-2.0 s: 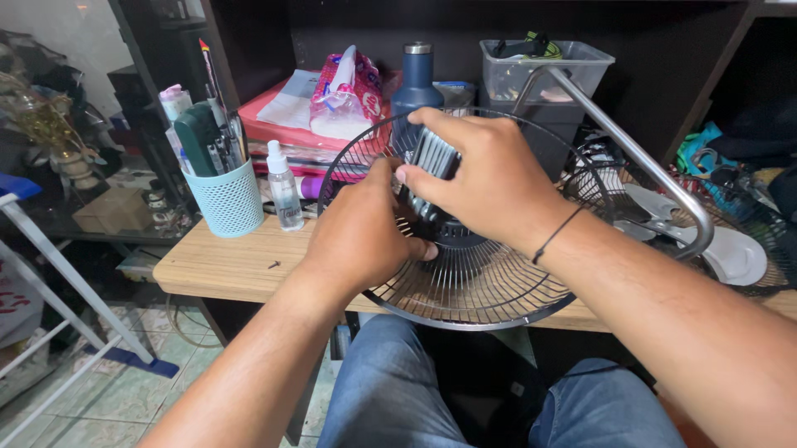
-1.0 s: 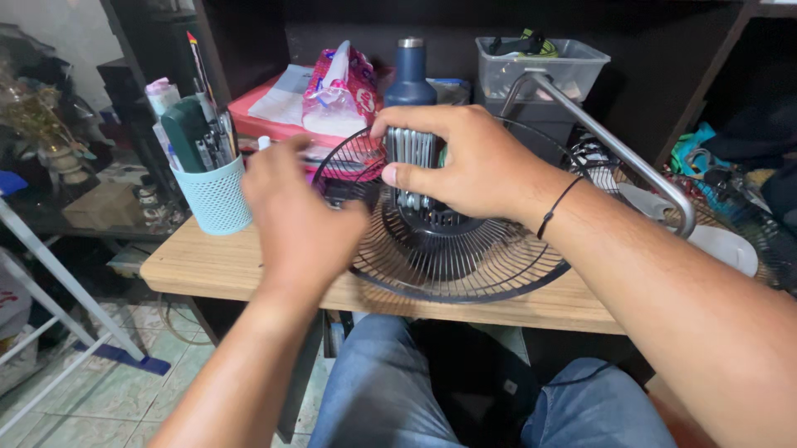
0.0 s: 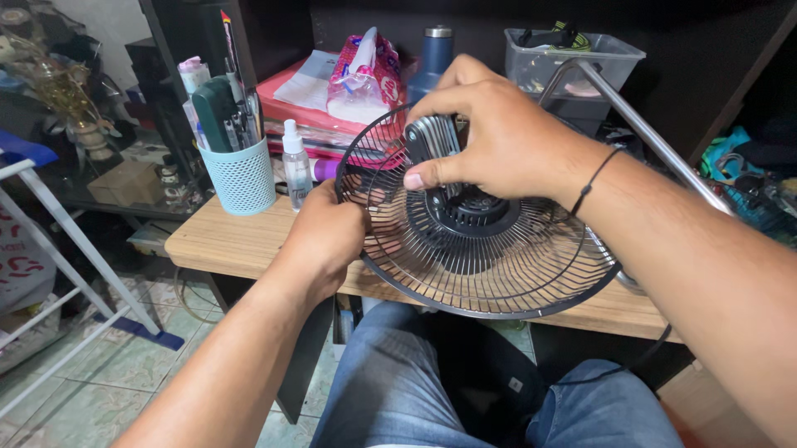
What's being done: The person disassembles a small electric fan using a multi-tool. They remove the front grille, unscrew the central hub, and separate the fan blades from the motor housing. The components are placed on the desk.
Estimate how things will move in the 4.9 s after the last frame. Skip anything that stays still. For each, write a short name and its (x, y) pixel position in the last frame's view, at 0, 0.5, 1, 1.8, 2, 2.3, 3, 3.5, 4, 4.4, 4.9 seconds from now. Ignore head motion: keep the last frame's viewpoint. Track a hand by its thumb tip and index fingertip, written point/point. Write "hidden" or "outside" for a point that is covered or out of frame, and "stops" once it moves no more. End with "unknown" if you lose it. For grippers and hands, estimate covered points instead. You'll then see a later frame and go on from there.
folding multi-tool: (435, 152) (432, 156) (435, 164) (455, 150) (464, 151) (462, 151) (462, 161) (456, 171) (465, 167) (460, 170) (446, 164)
left hand: (385, 199)/(388, 182) (384, 198)/(387, 180) (380, 202)/(383, 182) (376, 210)/(382, 183) (377, 214)/(382, 185) (378, 213)/(383, 185) (379, 210)/(383, 185) (377, 215)/(384, 186) (390, 217)/(348, 161) (418, 227)/(423, 165) (418, 243)/(417, 169)
right hand: (415, 190)/(410, 125) (409, 192)/(390, 131) (414, 196)/(401, 153) (435, 175)/(442, 127) (444, 175)/(453, 136) (440, 167)/(455, 135) (437, 187)/(467, 147) (443, 205)/(463, 157) (474, 195)/(429, 149) (464, 184)/(431, 150) (453, 183)/(417, 153)

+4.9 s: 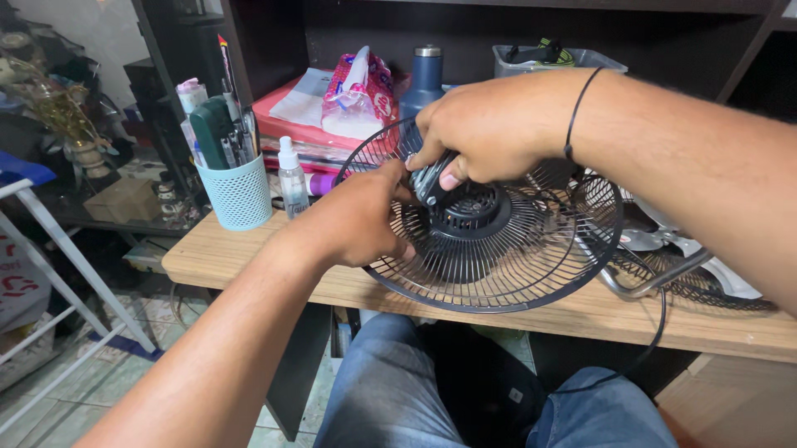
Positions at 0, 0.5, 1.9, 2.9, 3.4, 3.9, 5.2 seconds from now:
folding multi-tool: (435, 178) (446, 164) (437, 153) (445, 171) (454, 166) (457, 160) (417, 163)
left hand: (409, 254)/(407, 183) (422, 225)/(415, 189) (416, 221)/(418, 200) (418, 222)/(417, 191) (413, 221)/(416, 189) (417, 220)/(417, 190) (414, 215)/(424, 195)
right hand: (441, 196)/(406, 168) (462, 190)/(412, 159) (406, 156)/(420, 104) (461, 179)/(429, 166) (443, 191)/(448, 143) (461, 173)/(460, 121) (411, 179)/(385, 126)

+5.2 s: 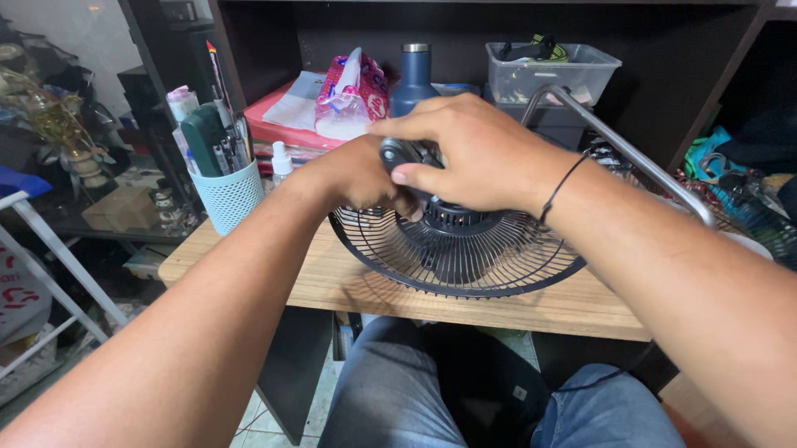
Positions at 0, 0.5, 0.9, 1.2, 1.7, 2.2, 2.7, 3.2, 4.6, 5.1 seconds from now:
folding multi-tool: (408, 162) (423, 155) (453, 149) (437, 152) (446, 158) (452, 162) (476, 153) (475, 146) (468, 155) (478, 149)
left hand: (409, 214)/(419, 193) (411, 217)/(416, 181) (412, 215)/(410, 161) (419, 215)/(415, 167) (413, 205)/(420, 162) (415, 210)/(417, 170) (415, 190)/(422, 155) (417, 206)/(415, 152) (418, 203)/(410, 160) (425, 199)/(424, 162)
right hand: (403, 177)/(375, 125) (419, 167)/(391, 123) (435, 159)/(434, 141) (443, 158)/(439, 112) (473, 150)/(449, 114) (427, 152)/(456, 116) (469, 122)/(467, 131) (460, 123)/(468, 110) (474, 119)/(471, 133) (486, 114)/(475, 131)

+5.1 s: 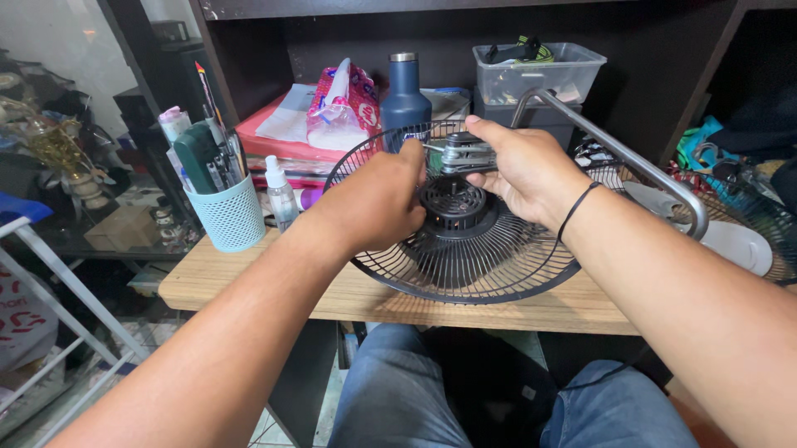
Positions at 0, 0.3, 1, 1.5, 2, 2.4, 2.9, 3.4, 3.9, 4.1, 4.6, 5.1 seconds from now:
folding multi-tool: (467, 154) (471, 152) (467, 154) (467, 154) (476, 152) (438, 155) (439, 164) (430, 173) (419, 160) (408, 159) (396, 164) (421, 167)
left hand: (417, 207)/(414, 171) (412, 213)/(402, 176) (413, 204)/(407, 173) (410, 199)/(408, 169) (410, 209)/(410, 177) (406, 222)/(396, 171) (404, 217)/(390, 168) (406, 215)/(388, 165) (406, 216)/(387, 161) (395, 207)/(402, 183) (397, 223)/(407, 203) (408, 226)/(398, 174)
right hand: (473, 119)/(464, 137) (476, 118)/(467, 132) (473, 119)/(463, 134) (474, 118)/(464, 135) (462, 124)/(474, 127) (416, 126)/(457, 117) (430, 123)/(451, 141) (417, 130)/(446, 136) (389, 159)/(398, 129) (387, 173)/(382, 127) (416, 179)/(363, 143) (427, 186)/(417, 161)

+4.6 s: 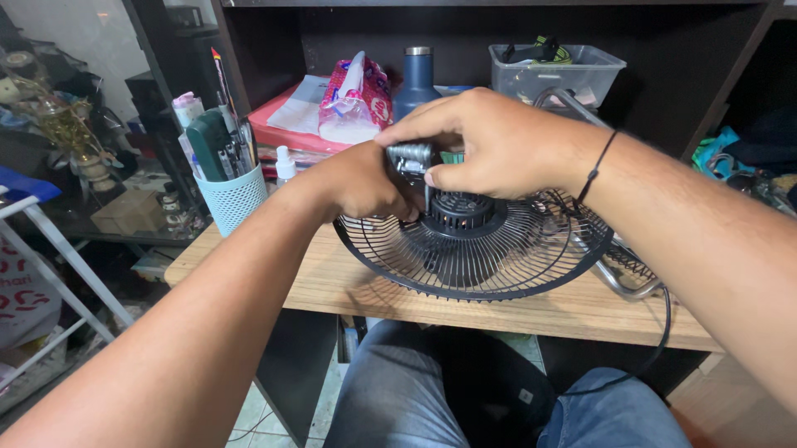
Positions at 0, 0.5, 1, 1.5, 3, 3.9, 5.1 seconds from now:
folding multi-tool: (412, 162) (438, 165) (449, 167) (447, 161) (513, 115) (523, 150) (528, 173)
left hand: (409, 221)/(419, 202) (420, 225)/(411, 172) (420, 224)/(417, 161) (427, 222)/(417, 163) (425, 222)/(416, 175) (432, 213)/(430, 177) (435, 215)/(448, 156)
right hand: (432, 177)/(380, 139) (442, 185)/(433, 159) (457, 162)/(458, 105) (461, 143)/(456, 128) (524, 99)/(531, 75) (544, 125)/(543, 114) (545, 147)/(543, 133)

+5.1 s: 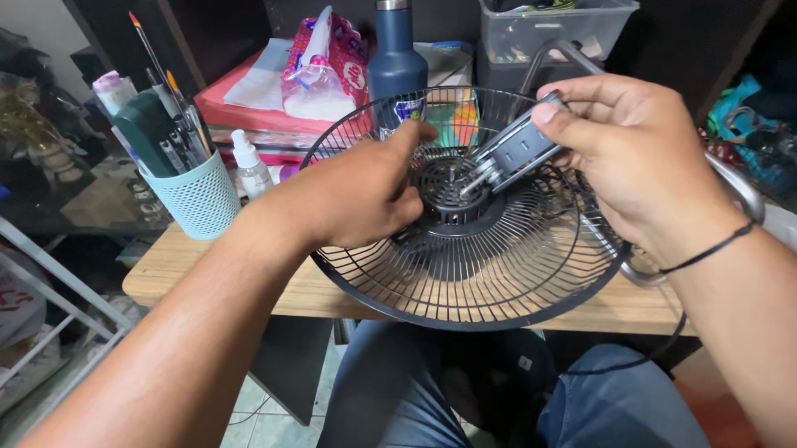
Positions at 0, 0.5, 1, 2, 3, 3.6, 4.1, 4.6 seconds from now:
folding multi-tool: (523, 146) (520, 141) (507, 140) (706, 222) (730, 231) (790, 298) outside outside
black wire rear fan grille: (462, 207) (458, 205) (458, 205) (462, 181) (473, 180) (509, 192) (627, 208) outside
left hand: (415, 203)/(427, 130) (221, 185)/(227, 177) (233, 267)/(228, 259) (345, 203)/(353, 190) (347, 205)/(369, 191) (372, 216)/(391, 162) (464, 176)/(494, 106) (686, 61)/(687, 54)
right hand: (542, 112)/(539, 95) (548, 99)/(544, 87) (532, 93)/(528, 85) (617, 163)/(614, 167) (647, 166)/(648, 170) (696, 225)/(695, 235) outside/(784, 272) outside

